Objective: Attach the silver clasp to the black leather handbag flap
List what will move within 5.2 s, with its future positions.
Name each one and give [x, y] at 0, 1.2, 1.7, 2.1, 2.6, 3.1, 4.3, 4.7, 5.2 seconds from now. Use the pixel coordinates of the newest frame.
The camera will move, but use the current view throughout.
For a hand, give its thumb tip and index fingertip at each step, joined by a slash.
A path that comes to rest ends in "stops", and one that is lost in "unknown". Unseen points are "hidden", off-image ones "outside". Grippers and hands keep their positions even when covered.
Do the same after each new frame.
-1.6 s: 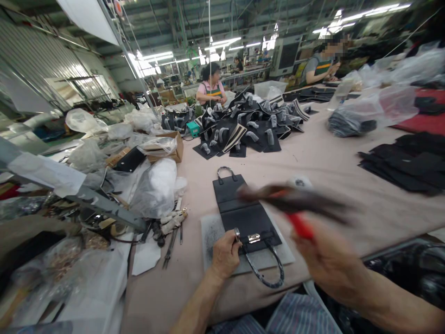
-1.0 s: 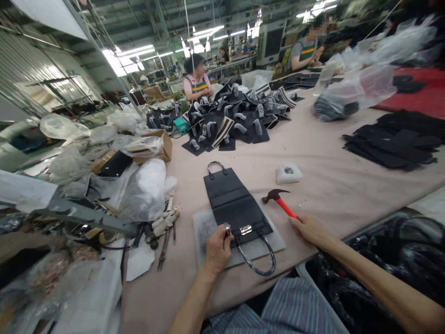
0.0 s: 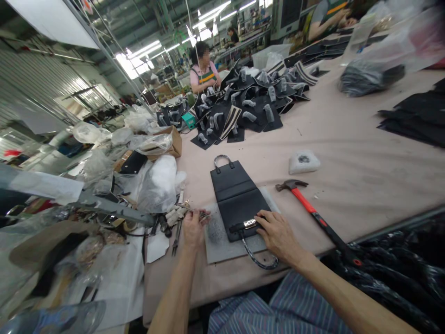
two-prong punch with white tape: [200, 216] [193, 234] stops
dark flat two-prong punch: [177, 238] [177, 238] [177, 238] [177, 238] [177, 238] [176, 232] [221, 215] [226, 221] [228, 220]
left hand: [200, 209]/[203, 212] [233, 232]/[237, 233] [232, 233]/[238, 236] [239, 244]/[239, 233] [174, 241]/[176, 236] [178, 240]/[176, 240] [234, 219]/[230, 214] [236, 223]/[234, 220] [239, 222]/[236, 219]
right hand: [260, 227]/[254, 219] [261, 224]/[260, 226] [271, 221]/[273, 231] [279, 232]/[261, 228] [268, 228]/[257, 216] [267, 228]/[258, 217] [269, 224]/[258, 215] stops

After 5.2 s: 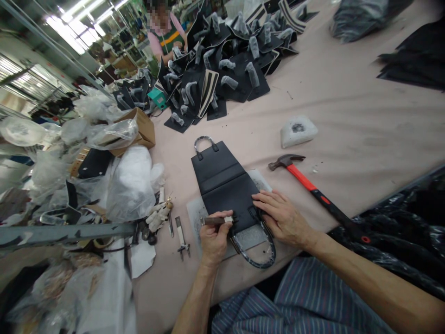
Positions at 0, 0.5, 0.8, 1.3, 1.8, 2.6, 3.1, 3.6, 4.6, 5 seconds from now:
red-handled claw hammer: [315, 191] [315, 191] [315, 191] [317, 192] [312, 197] [284, 231] hidden [307, 195] [323, 199] [323, 199]
dark flat two-prong punch: [217, 221] [224, 219] [223, 216] [228, 215] [225, 213] [231, 214] [230, 212] [228, 214] [212, 214] [224, 212]
left hand: [229, 221]/[226, 217] [231, 220]/[233, 215] [231, 219]/[234, 215] [234, 220]/[236, 216] [233, 220]/[234, 215] [234, 221]/[236, 219] [233, 221]/[236, 219] [234, 220]/[235, 215] [226, 213]/[224, 210] [235, 215]/[234, 210]
right hand: [266, 215]/[252, 205] [267, 215]/[252, 205] [267, 215]/[253, 206] [319, 190]/[322, 182] [304, 201]/[307, 198] [289, 243]/[308, 250] [328, 251]/[326, 263] [307, 195]/[314, 209] [263, 217]/[251, 209] [263, 217]/[251, 207]

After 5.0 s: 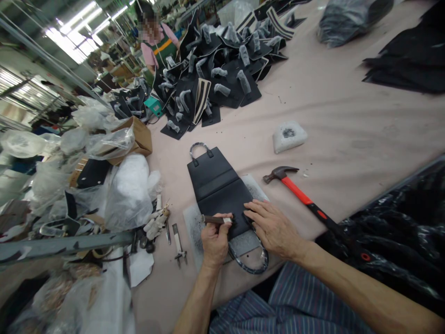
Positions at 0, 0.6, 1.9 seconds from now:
red-handled claw hammer: [311, 204] [311, 204] [286, 194]
dark flat two-prong punch: [217, 220] [220, 220] [227, 218]
left hand: [228, 222]/[227, 217] [229, 222]/[231, 218] [231, 226]/[234, 224]
right hand: [255, 223]/[244, 214] [256, 224]/[244, 215] [291, 196]/[294, 213]

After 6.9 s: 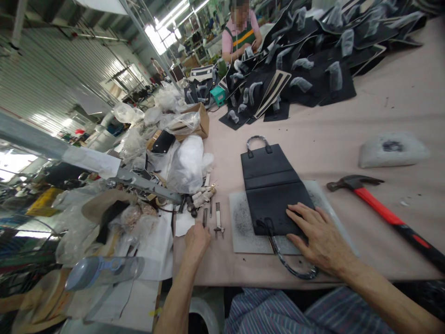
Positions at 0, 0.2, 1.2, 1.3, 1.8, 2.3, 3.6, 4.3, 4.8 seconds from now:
red-handled claw hammer: [391, 219] [391, 219] [391, 219] [391, 219] [391, 219] [391, 219] [395, 216] [402, 190] [342, 228]
thin metal hole punch: [211, 209] [211, 209] [219, 199] [242, 202] [274, 208] [276, 209] [283, 215] [282, 214] [280, 218]
left hand: [205, 229]/[202, 229] [204, 225]/[203, 224] [224, 197]/[221, 200] [244, 200]/[241, 201] [278, 211]/[278, 211] [279, 211]/[279, 211] [285, 219]/[289, 219] [285, 220]/[288, 222] [283, 220]/[286, 221]
right hand: [291, 231]/[285, 212] [291, 231]/[285, 212] [295, 233]/[287, 210] [294, 233]/[287, 210] [295, 233]/[288, 210] [296, 233]/[288, 209] [393, 216]/[396, 208] [388, 214]/[393, 228] [359, 234]/[376, 249]

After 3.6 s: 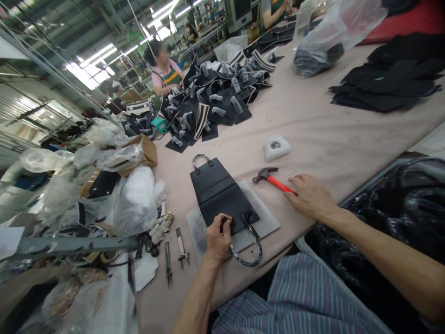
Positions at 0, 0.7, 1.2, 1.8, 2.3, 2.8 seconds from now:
red-handled claw hammer: [289, 191] [268, 178] [252, 215] [272, 194] [277, 189] [277, 189]
thin metal hole punch: [226, 219] [225, 219] [225, 222] [225, 223] [199, 216] [176, 208]
right hand: [285, 193]/[285, 187] [260, 197]/[270, 204] [253, 216]/[266, 222] [274, 199]/[281, 209] unknown

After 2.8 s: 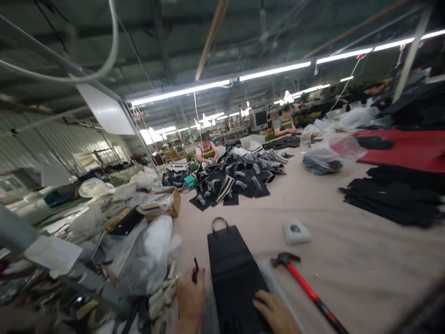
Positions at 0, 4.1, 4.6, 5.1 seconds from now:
right hand: [265, 325]/[254, 300] outside unknown

